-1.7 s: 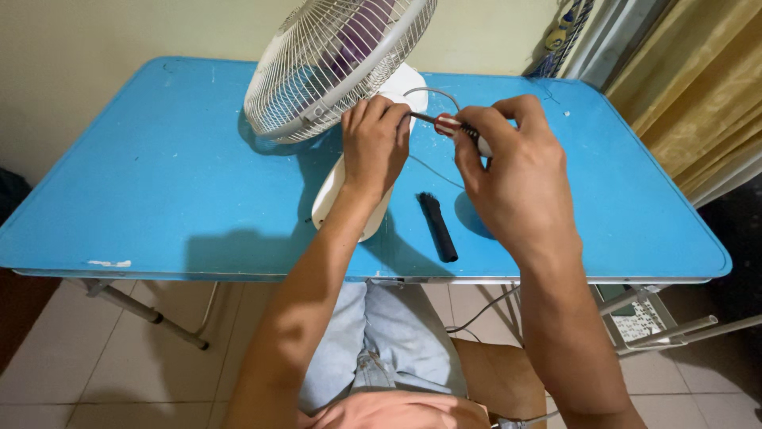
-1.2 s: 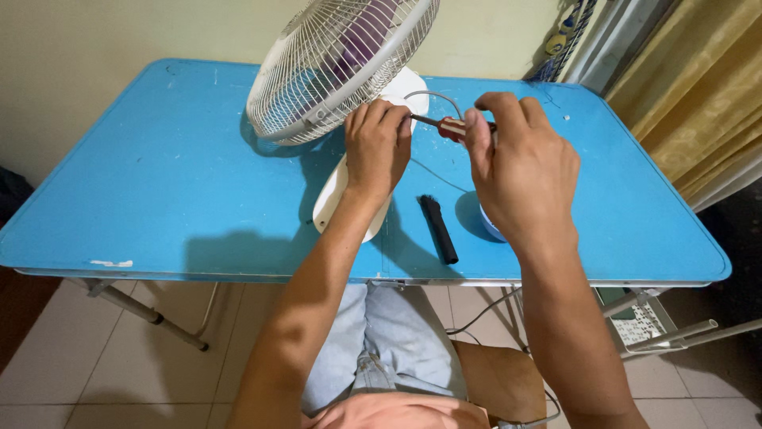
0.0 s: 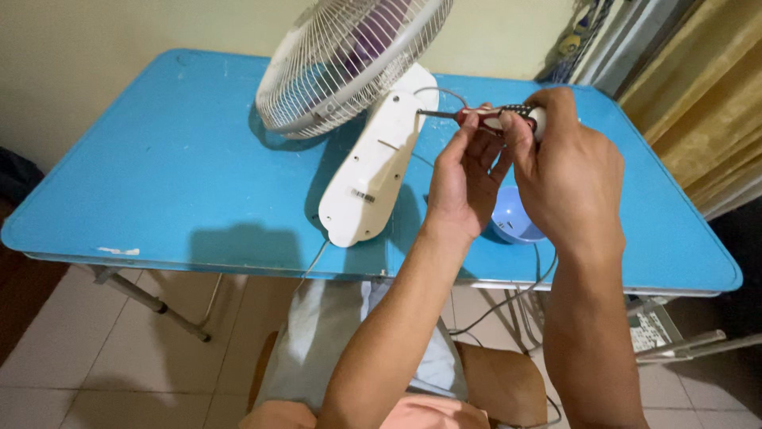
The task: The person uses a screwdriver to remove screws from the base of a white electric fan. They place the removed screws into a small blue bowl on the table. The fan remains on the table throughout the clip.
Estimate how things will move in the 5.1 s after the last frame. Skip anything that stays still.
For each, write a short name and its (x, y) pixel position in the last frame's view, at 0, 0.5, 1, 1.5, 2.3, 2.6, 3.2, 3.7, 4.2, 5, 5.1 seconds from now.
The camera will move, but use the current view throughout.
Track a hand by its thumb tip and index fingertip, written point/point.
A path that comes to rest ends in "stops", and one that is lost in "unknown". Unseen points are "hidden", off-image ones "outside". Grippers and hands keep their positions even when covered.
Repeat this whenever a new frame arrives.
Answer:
flag-patterned screwdriver: (482, 118) (473, 119) (471, 123) (469, 116) (484, 103) (469, 99) (451, 107) (456, 109) (455, 118) (464, 107) (460, 107)
small metal screw: (419, 112) (419, 111) (415, 119) (412, 116) hidden hidden (409, 115) stops
left hand: (470, 120)/(489, 117) (453, 122)/(483, 112) (459, 129)/(482, 127) (458, 127)/(483, 123) (481, 119)/(479, 88) (450, 107)/(461, 59) (397, 133)/(394, 102) (397, 137)/(391, 107) (399, 137)/(394, 107) (400, 141)/(400, 110) (400, 143)/(399, 110)
right hand: (509, 117)/(537, 104) (475, 129)/(500, 106) (485, 124)/(515, 109) (489, 115)/(527, 101) (486, 103)/(528, 73) (479, 87)/(512, 66) (459, 94)/(482, 68) (467, 110)/(486, 63) (472, 108)/(500, 76) (491, 94)/(515, 59) (480, 98)/(504, 45)

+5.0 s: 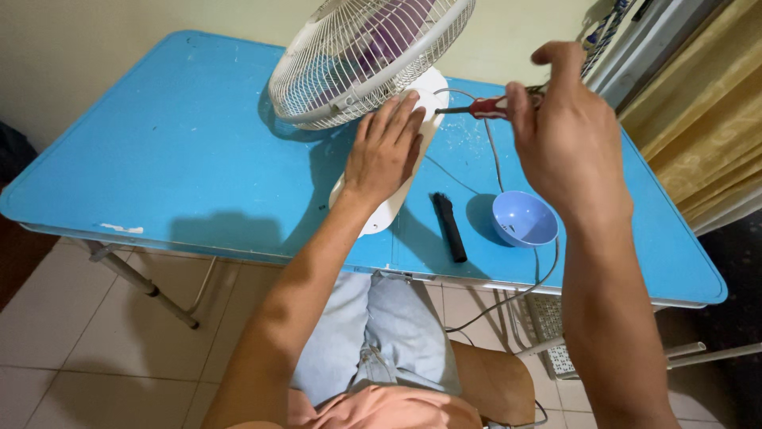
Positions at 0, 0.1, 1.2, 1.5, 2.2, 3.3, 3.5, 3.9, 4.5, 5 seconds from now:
flag-patterned screwdriver: (492, 108) (492, 107) (489, 105) (489, 106) (485, 115) (480, 121) (482, 121) stops
right hand: (520, 97)/(546, 66) (512, 100)/(542, 51) (518, 83)/(545, 48) (519, 84)/(551, 55) (496, 119)/(520, 90) (491, 132)/(507, 104) (494, 133)/(511, 104) (494, 130)/(513, 103) (499, 130)/(519, 104) (501, 129)/(523, 98)

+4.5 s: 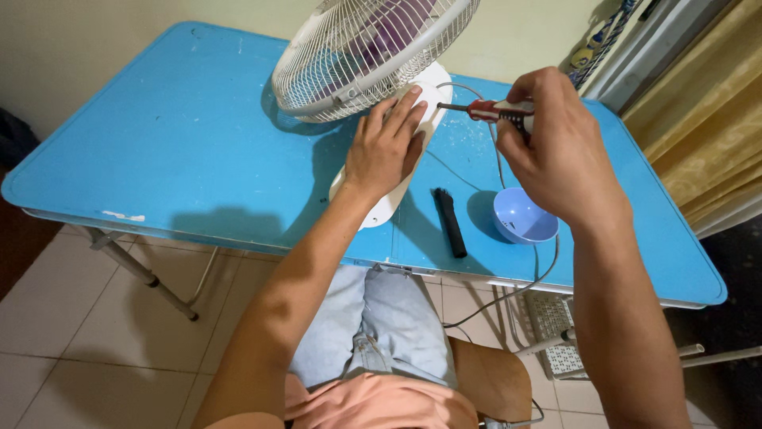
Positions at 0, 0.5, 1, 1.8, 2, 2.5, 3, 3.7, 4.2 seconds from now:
flag-patterned screwdriver: (488, 111) (489, 109) (535, 153) (485, 238) (482, 239) (489, 253) (488, 253) (497, 247) (490, 239)
left hand: (421, 136)/(423, 105) (419, 135)/(423, 105) (422, 136)/(423, 104) (388, 161)/(394, 139) (388, 168)/(393, 147) (499, 221)/(508, 207) (498, 220)/(502, 216) (525, 213)/(534, 210) (441, 190)/(449, 188)
right hand: (503, 121)/(524, 95) (504, 120)/(528, 90) (552, 164)/(577, 151) (487, 258)/(504, 246) (481, 257)/(499, 244) (481, 258)/(499, 243) (481, 265)/(502, 248) (489, 263)/(509, 246) (491, 257)/(507, 241)

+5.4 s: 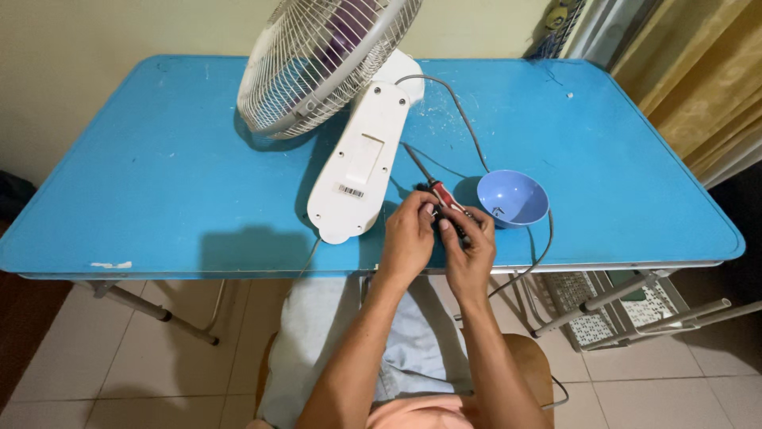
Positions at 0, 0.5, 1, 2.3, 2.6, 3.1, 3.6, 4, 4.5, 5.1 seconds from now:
flag-patterned screwdriver: (443, 195) (437, 197) (434, 198) (437, 202) (441, 198) (465, 226) (455, 248) (453, 248) (444, 246) (402, 237)
small metal screw: (436, 209) (436, 214) (431, 210) (437, 213) (429, 205) (412, 193) (392, 180) (392, 181) (390, 176) (357, 168)
left hand: (429, 203)/(433, 198) (431, 210)/(435, 207) (426, 211)/(430, 204) (432, 214)/(434, 210) (425, 208)/(428, 204) (402, 193)/(405, 188) (383, 186)/(385, 180) (387, 186)/(389, 178) (385, 181)/(396, 179) (351, 173)/(362, 167)
right hand: (444, 222)/(446, 211) (439, 222)/(441, 211) (434, 220)/(436, 213) (435, 222)/(438, 213) (446, 223)/(445, 212) (482, 254)/(490, 237) (477, 277)/(484, 257) (475, 277)/(482, 256) (462, 277)/(470, 257) (416, 276)/(429, 252)

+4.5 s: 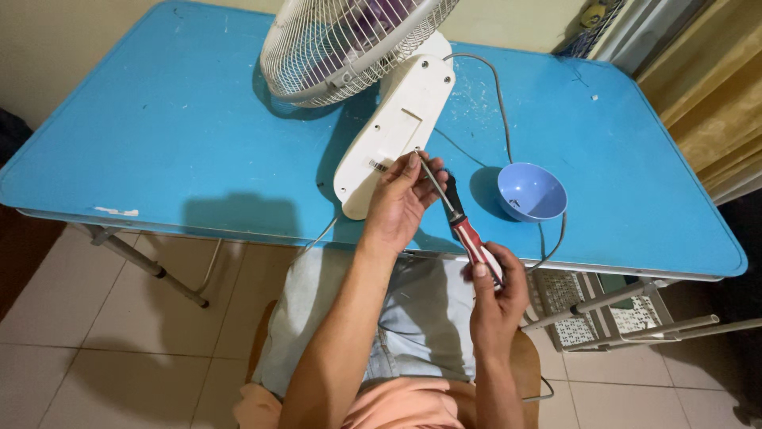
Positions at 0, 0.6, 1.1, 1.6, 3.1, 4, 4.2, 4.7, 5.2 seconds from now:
flag-patterned screwdriver: (466, 232) (423, 219) (428, 202) (430, 188) (411, 166) (398, 160) (413, 145) (433, 165) (424, 155)
small metal screw: (418, 154) (382, 142) (382, 128) (384, 128) (345, 126) (340, 130) (351, 127) (366, 135) (360, 133)
left hand: (412, 159)/(424, 158) (377, 146)/(387, 141) (380, 133)/(397, 122) (379, 132)/(395, 122) (361, 145)/(349, 120) (370, 152)/(354, 126) (371, 154)/(354, 127) (373, 151)/(356, 126) (377, 158)/(364, 128)
right hand: (481, 266)/(490, 247) (435, 260)/(450, 237) (433, 241)/(450, 214) (436, 223)/(454, 197) (428, 187)/(458, 151) (424, 177)/(446, 143) (447, 150)/(464, 128) (471, 169)/(476, 164) (449, 161)/(470, 141)

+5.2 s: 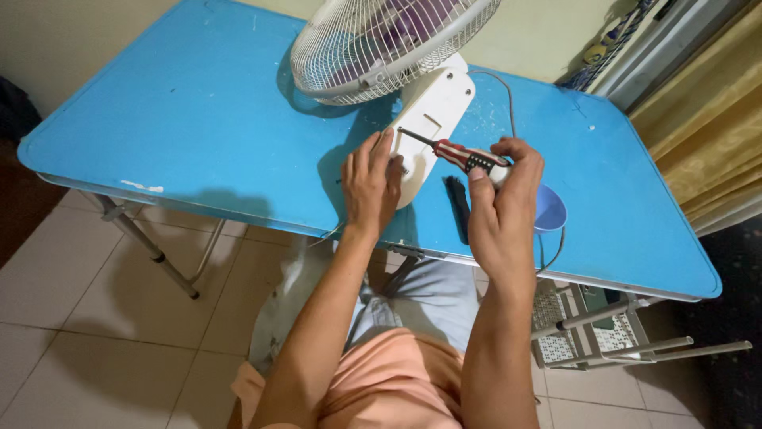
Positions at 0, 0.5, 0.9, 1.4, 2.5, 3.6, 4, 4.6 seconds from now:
flag-patterned screwdriver: (456, 154) (457, 140) (465, 150) (461, 162) (442, 130) (437, 113) (440, 113) (435, 131)
right hand: (478, 160)/(498, 144) (479, 139)/(491, 122) (490, 165)/(502, 142) (486, 179)/(503, 149) (458, 128)/(472, 99) (451, 106)/(469, 76) (455, 100)/(479, 77) (447, 142)/(472, 103)

